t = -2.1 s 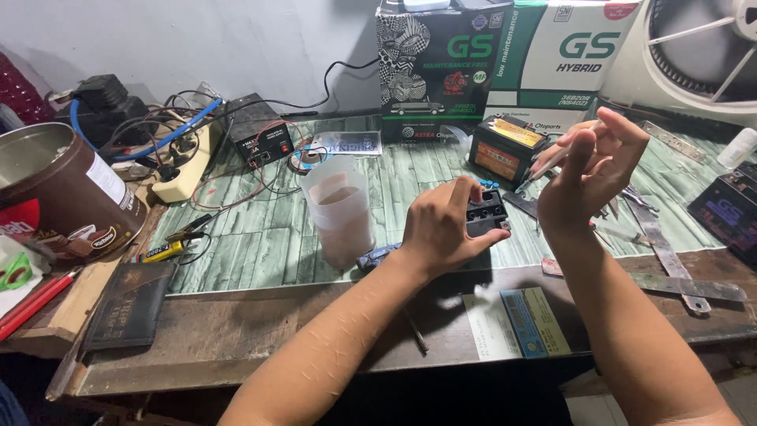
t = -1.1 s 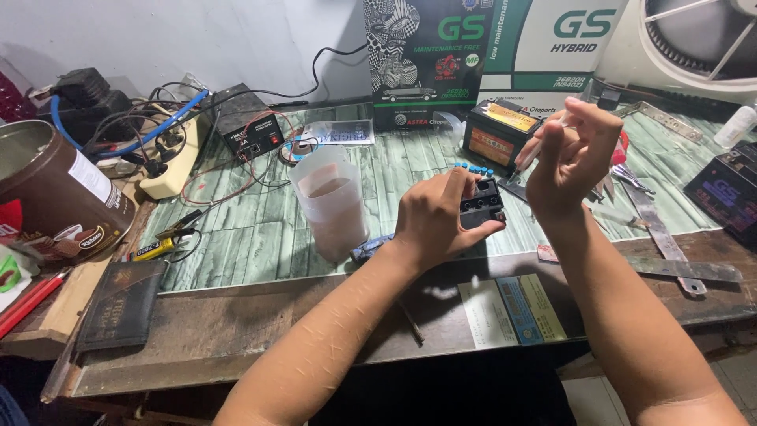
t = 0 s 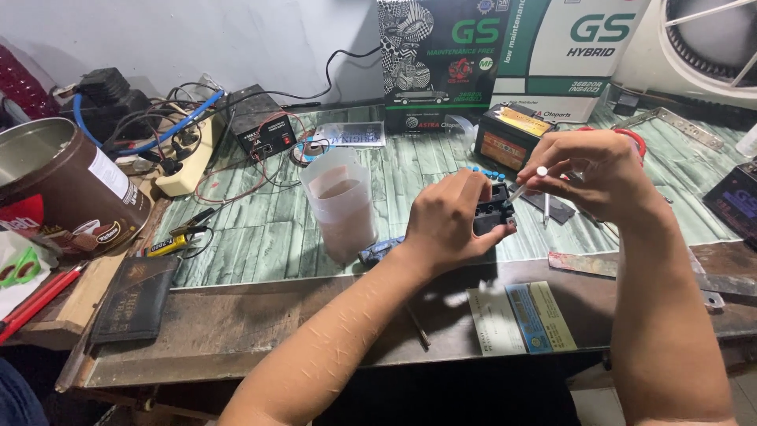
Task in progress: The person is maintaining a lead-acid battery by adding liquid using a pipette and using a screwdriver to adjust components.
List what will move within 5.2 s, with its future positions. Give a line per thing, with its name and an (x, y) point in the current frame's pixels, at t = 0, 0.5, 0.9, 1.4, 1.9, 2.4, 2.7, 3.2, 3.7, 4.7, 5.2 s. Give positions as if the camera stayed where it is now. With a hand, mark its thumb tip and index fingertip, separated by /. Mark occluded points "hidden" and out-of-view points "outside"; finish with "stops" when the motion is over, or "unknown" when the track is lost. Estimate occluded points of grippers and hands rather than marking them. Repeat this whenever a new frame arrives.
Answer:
small black lead-acid battery with open cells: (490, 213) (501, 217) (506, 224) stops
left hand: (516, 228)/(481, 201) (521, 220)/(503, 188) (516, 207)/(506, 189) (519, 205)/(506, 192) (516, 203)/(507, 194) (517, 203)/(506, 195) (514, 203)/(503, 197) (490, 203)/(501, 190) (515, 200)/(510, 193) stops
right hand: (527, 187)/(528, 184) (526, 191)/(539, 193) (527, 192)/(534, 191) (530, 187)/(538, 182) (547, 171)/(549, 171) (546, 180)/(551, 172) (546, 179)/(551, 173) (546, 176)/(550, 171) (549, 179)/(557, 172) (534, 187)/(540, 176) (535, 183)/(543, 172)

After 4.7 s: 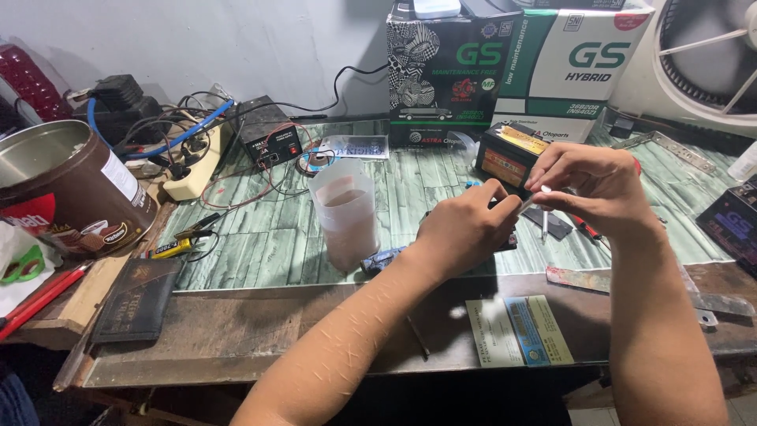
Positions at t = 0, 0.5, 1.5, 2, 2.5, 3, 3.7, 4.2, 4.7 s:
thin clear syringe with white plunger: (531, 200) (532, 197) (534, 194) (535, 196) (540, 192) (545, 189) (553, 193) (551, 193) (528, 209)
right hand: (533, 204)/(539, 193) (533, 200)/(542, 189) (535, 191)/(546, 179) (538, 186)/(552, 178) (546, 178)/(558, 174) (559, 171)/(572, 163) (574, 173)/(591, 166) (568, 177)/(580, 167) (523, 199)/(540, 198)

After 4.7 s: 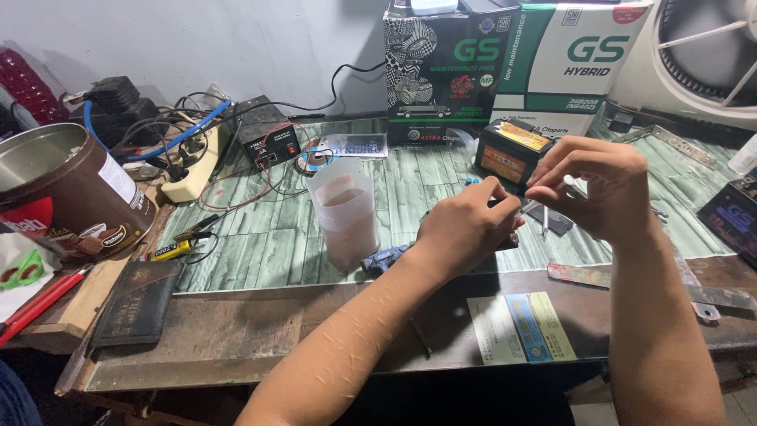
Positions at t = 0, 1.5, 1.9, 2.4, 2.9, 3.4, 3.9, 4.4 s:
thin clear syringe with white plunger: (528, 206) (543, 201) (547, 195) (540, 200) (528, 204) (532, 201) (548, 192) (553, 190)
right hand: (523, 195)/(540, 194) (543, 186)/(560, 184) (558, 172)/(570, 173) (550, 177)/(563, 164) (528, 205)/(541, 187) (529, 192)/(546, 185) (566, 177)/(578, 166) (586, 157)/(587, 164)

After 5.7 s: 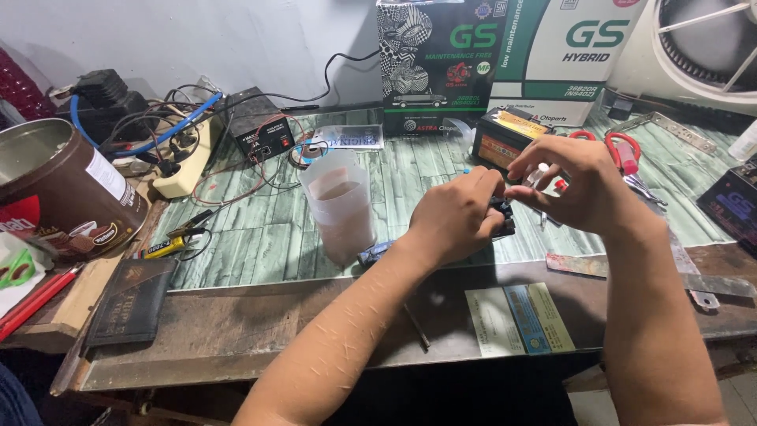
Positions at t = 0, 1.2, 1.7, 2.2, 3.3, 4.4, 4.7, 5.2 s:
small black lead-acid battery with open cells: (498, 220) (487, 211) (492, 198) (472, 206) (465, 217) stops
thin clear syringe with white plunger: (509, 195) hidden (356, 141) (614, 55) (508, 166) (487, 183) (485, 176) (486, 177)
left hand: (492, 213)/(492, 198) (503, 229)/(482, 187) (496, 216)/(466, 199) (498, 213)/(459, 174) (454, 246)/(439, 193) (468, 244)/(444, 192) stops
right hand: (504, 194)/(512, 174) (650, 8)/(585, 77) (362, 77)/(354, 77) (697, 1)/(681, 31) (516, 160)/(499, 142) (491, 175)/(473, 173) (490, 169)/(468, 165) (493, 166)/(467, 167)

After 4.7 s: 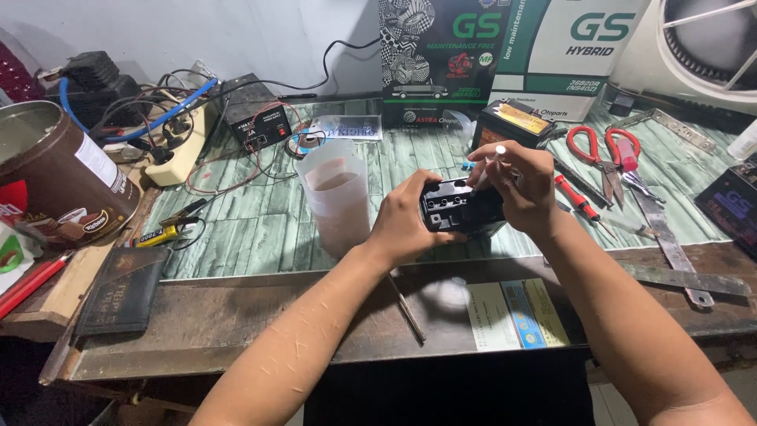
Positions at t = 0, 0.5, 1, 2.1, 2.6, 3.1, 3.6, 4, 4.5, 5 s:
thin clear syringe with white plunger: (486, 169) (487, 170) (481, 157) (477, 156) (479, 153) (478, 142) (482, 122) (486, 123) (529, 122) (500, 139)
left hand: (463, 237)/(442, 184) (467, 239)/(441, 185) (466, 231)/(436, 180) (478, 136)/(489, 138) (477, 123)/(496, 113) (479, 111)/(494, 93) (486, 89)/(504, 62) (501, 88)/(508, 86) (518, 95)/(529, 72) (525, 102)/(527, 93)
right hand: (491, 162)/(469, 158) (494, 159)/(467, 159) (490, 141)/(470, 138) (487, 143)/(466, 157) (485, 144)/(469, 167) (483, 145)/(466, 138) (482, 147)/(465, 142) (479, 151)/(467, 144) (545, 111)/(525, 97) (514, 131)/(506, 124)

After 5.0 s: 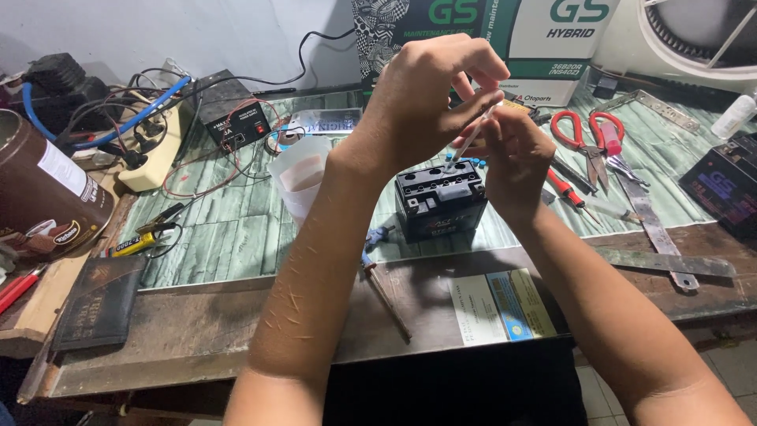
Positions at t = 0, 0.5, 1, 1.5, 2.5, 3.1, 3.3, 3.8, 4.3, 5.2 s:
thin clear syringe with white plunger: (474, 134) (441, 157) (442, 145) (436, 153) (443, 139) (448, 127) (451, 117) (450, 129) (427, 159) (427, 131)
left hand: (497, 94)/(498, 85) (477, 118)/(473, 103) (424, 123)/(444, 127) (425, 123)/(445, 130) (442, 104)/(449, 83) (466, 73)/(462, 53) (472, 65)/(476, 63) (463, 96)/(468, 98) (412, 115)/(443, 127) (425, 91)/(440, 65)
right hand: (488, 125)/(481, 117) (442, 146)/(439, 135) (429, 166)/(436, 162) (427, 178)/(433, 168) (426, 182)/(434, 174) (426, 182)/(435, 175) (431, 166)/(441, 163) (431, 155)/(437, 155) (415, 178)/(427, 176) (414, 175)/(420, 173)

